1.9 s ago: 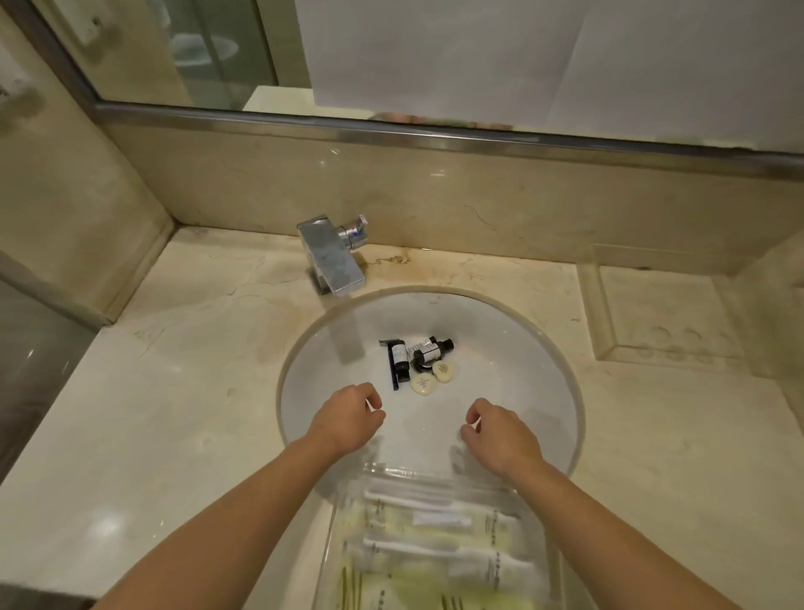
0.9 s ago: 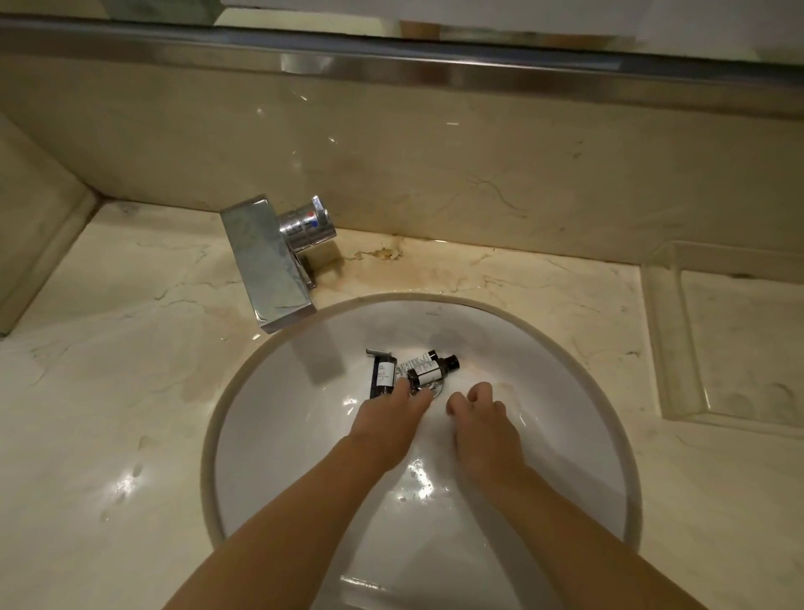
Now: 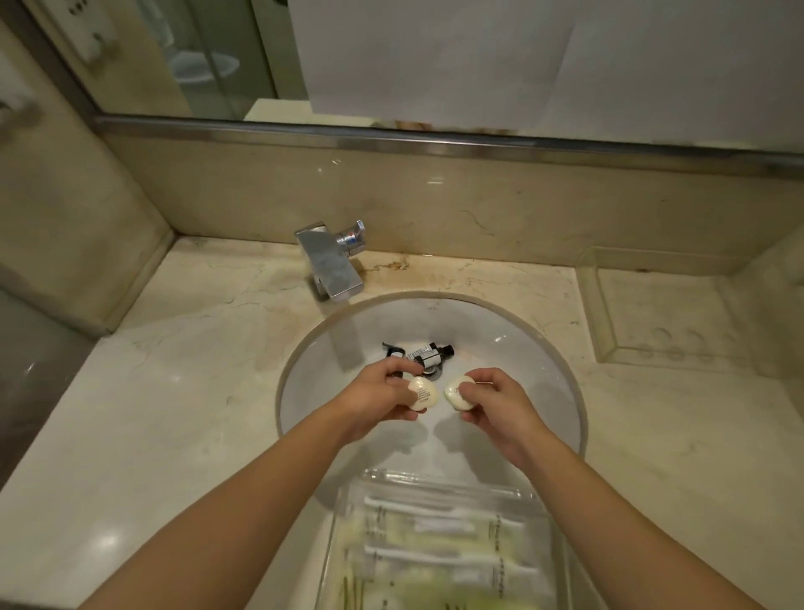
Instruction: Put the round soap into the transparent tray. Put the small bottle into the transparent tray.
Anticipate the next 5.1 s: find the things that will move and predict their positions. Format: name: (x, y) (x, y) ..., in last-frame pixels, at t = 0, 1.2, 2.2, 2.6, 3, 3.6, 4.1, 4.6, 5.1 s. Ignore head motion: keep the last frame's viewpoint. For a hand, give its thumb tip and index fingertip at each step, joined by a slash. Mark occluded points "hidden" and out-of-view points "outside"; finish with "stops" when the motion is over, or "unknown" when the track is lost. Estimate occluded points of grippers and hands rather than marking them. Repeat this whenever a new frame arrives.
round white soap: (422, 394) (412, 549) outside outside outside stops
round white soap: (460, 394) (463, 545) outside (466, 609) outside outside stops
left hand: (417, 399)/(425, 375) (395, 579)/(420, 531) outside/(474, 601) outside/(442, 591) outside outside outside (369, 577)/(373, 558) (356, 442)/(356, 448)
right hand: (459, 390)/(462, 381) (468, 550)/(457, 527) outside/(502, 582) outside/(465, 584) outside outside outside (419, 580)/(434, 587) (455, 470)/(454, 483)

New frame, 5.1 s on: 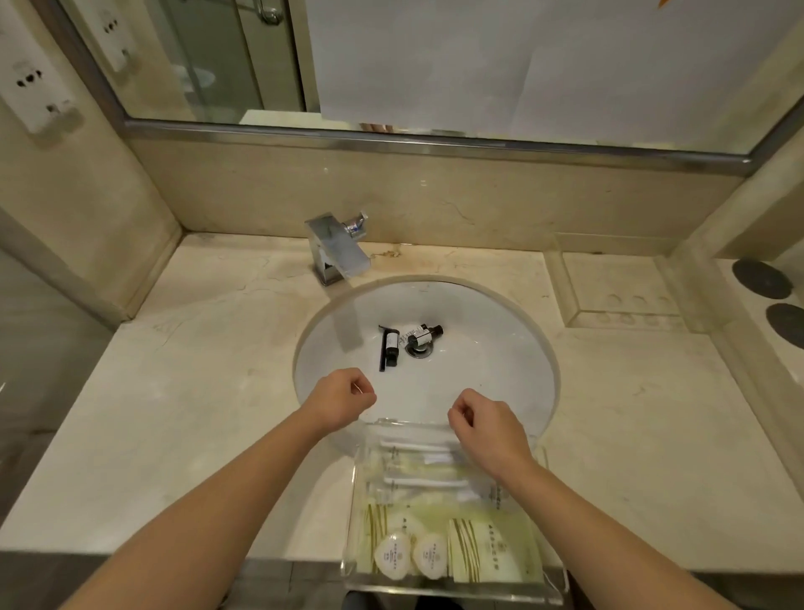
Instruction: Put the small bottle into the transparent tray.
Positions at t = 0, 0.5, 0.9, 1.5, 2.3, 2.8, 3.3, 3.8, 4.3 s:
small dark bottle with white label: (392, 347) (392, 347) (392, 347) (392, 356) (389, 370) (404, 404) (398, 442) (398, 495) (397, 505)
small dark bottle with white label: (425, 338) (425, 338) (425, 338) (444, 344) (435, 363) (457, 407) (462, 452) (461, 502) (456, 514)
left hand: (369, 396)/(370, 399) (394, 364)/(394, 363) (401, 368)/(407, 357) (379, 356)/(382, 348) (401, 346)/(402, 355) (397, 421)/(415, 396) (397, 468)/(411, 432) (399, 516)/(404, 491) (393, 516)/(403, 491)
right hand: (456, 410)/(455, 421) (445, 372)/(445, 369) (433, 357)/(425, 349) (447, 364)/(437, 355) (455, 358)/(437, 354) (460, 415)/(454, 396) (462, 458)/(460, 444) (456, 518)/(461, 495) (450, 522)/(451, 492)

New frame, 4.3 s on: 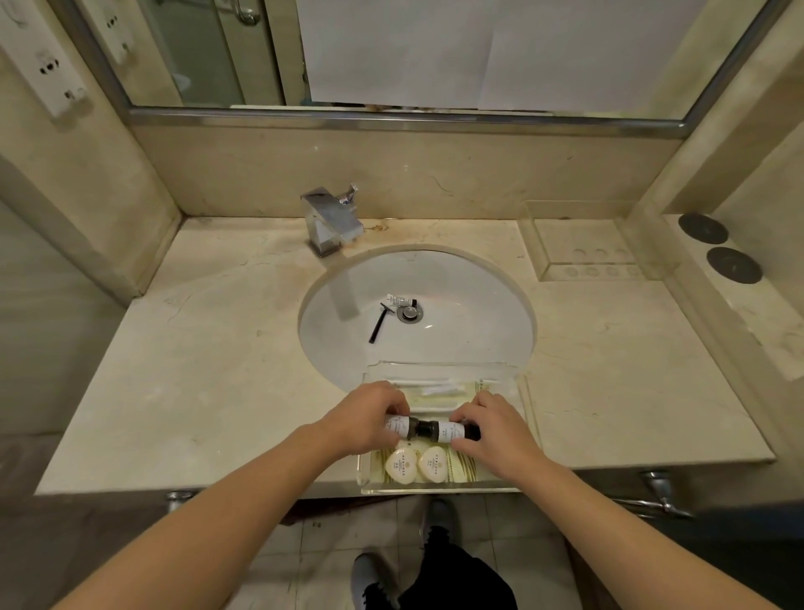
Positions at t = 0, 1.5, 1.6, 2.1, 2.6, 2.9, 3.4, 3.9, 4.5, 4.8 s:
left hand: (398, 434)/(406, 415) (402, 435)/(407, 416) (401, 436)/(406, 415) (397, 387)/(394, 382) (398, 413)/(389, 409) (386, 432)/(387, 414) (389, 434)/(392, 414) (393, 433)/(391, 414) stops
right hand: (448, 438)/(447, 415) (445, 432)/(442, 416) (444, 431)/(441, 415) (448, 387)/(444, 384) (443, 384)/(447, 387) (442, 395)/(446, 399) (444, 431)/(446, 415) (444, 432)/(447, 421) (442, 431)/(441, 416) (442, 437)/(441, 425)

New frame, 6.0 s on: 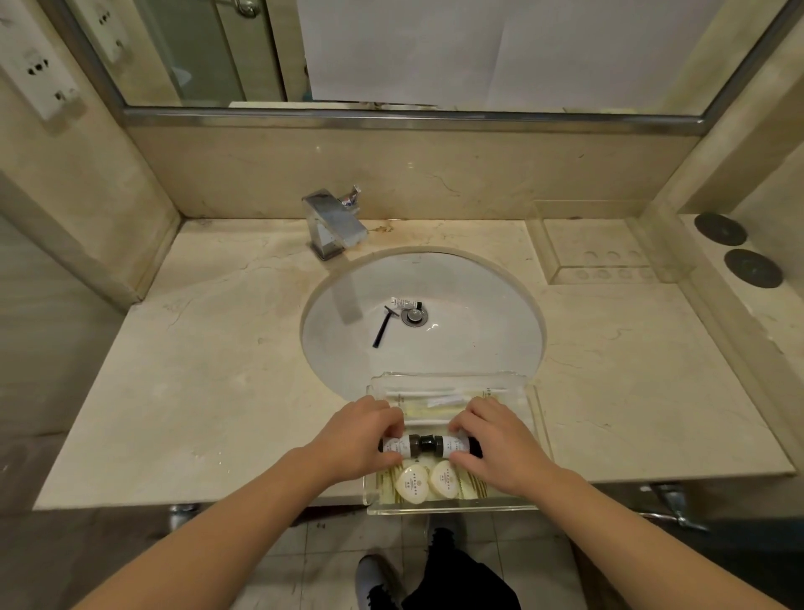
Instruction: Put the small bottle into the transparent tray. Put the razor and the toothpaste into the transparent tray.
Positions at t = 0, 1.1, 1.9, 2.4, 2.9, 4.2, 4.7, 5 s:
dark disposable razor: (383, 327) (383, 327) (383, 327) (383, 327) (383, 327) (375, 320) (390, 310) (403, 305)
small white toothpaste tube: (404, 304) (404, 304) (404, 304) (404, 304) (404, 304) (416, 294) (427, 299) (434, 296)
left hand: (405, 452)/(400, 431) (407, 453)/(413, 431) (413, 466)/(408, 427) (416, 455)/(408, 415) (375, 364)/(369, 355) (368, 337)/(374, 332) (383, 329)/(387, 320) (388, 321)/(398, 315)
right hand: (446, 452)/(448, 430) (408, 474)/(427, 425) (446, 416)/(452, 403) (450, 436)/(454, 409) (459, 368)/(459, 366) (426, 313)/(418, 310) (441, 303)/(437, 302) (451, 298)/(438, 301)

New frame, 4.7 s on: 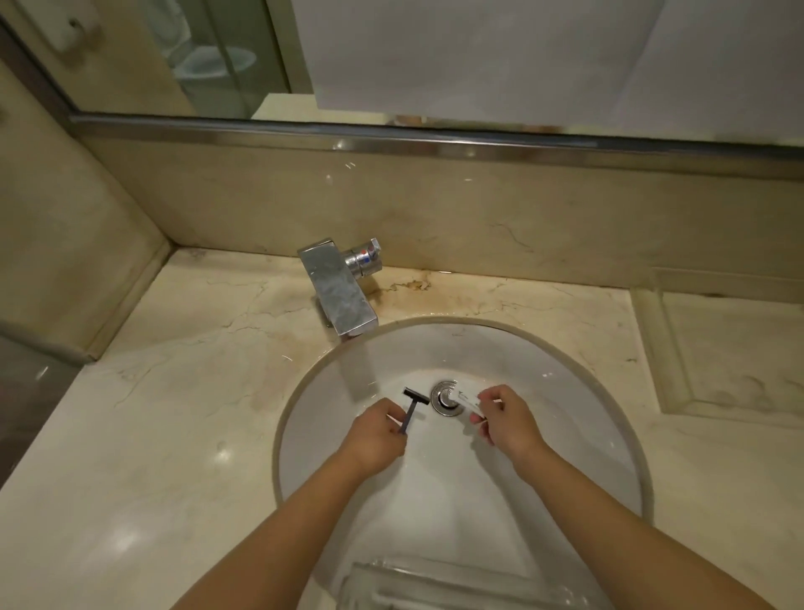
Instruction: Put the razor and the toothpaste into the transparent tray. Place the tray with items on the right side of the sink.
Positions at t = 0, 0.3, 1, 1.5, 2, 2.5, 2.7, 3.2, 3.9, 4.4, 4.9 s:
dark disposable razor: (410, 413) (423, 442) outside outside outside outside outside outside outside outside outside
small white toothpaste tube: (466, 401) (472, 433) outside outside outside outside stops
left hand: (397, 436)/(404, 423) (398, 451)/(415, 444) outside outside outside outside outside outside outside/(404, 604) outside (347, 596)/outside
right hand: (486, 404)/(480, 404) (500, 434)/(479, 435) outside outside outside outside outside outside outside outside outside

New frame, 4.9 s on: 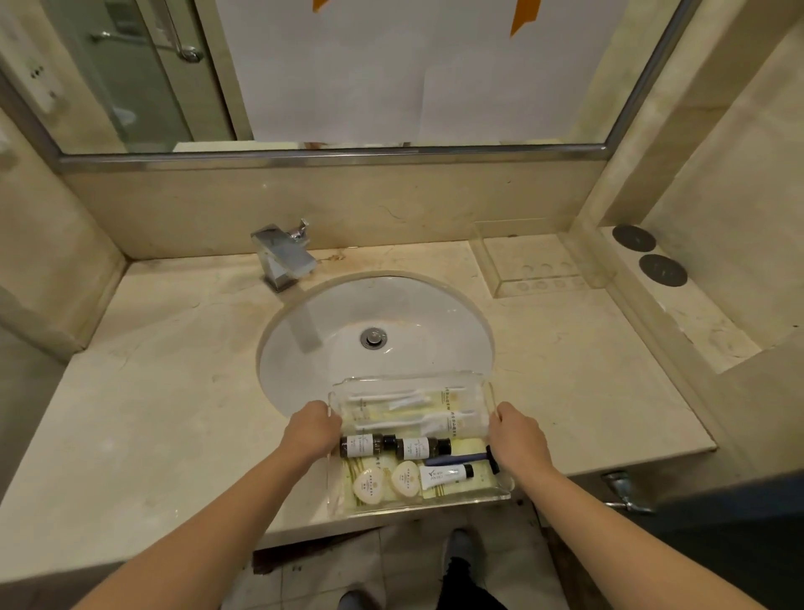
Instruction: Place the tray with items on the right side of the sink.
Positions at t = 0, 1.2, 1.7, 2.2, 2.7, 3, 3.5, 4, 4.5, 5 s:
left hand: (329, 417)/(332, 429) (512, 313)/(508, 318) (521, 303)/(505, 304) (505, 302)/(484, 302) (503, 299)/(488, 302) (501, 299)/(489, 310) (497, 294)/(492, 313) (495, 292)/(483, 315) (498, 288)/(473, 295) (500, 282)/(470, 277)
right hand: (499, 413)/(498, 429) (629, 332)/(621, 344) (629, 325)/(620, 336) (608, 320)/(600, 333) (606, 316)/(598, 330) (606, 317)/(597, 333) (603, 303)/(593, 319) (582, 301)/(591, 322) (584, 300)/(597, 310) (585, 289)/(597, 306)

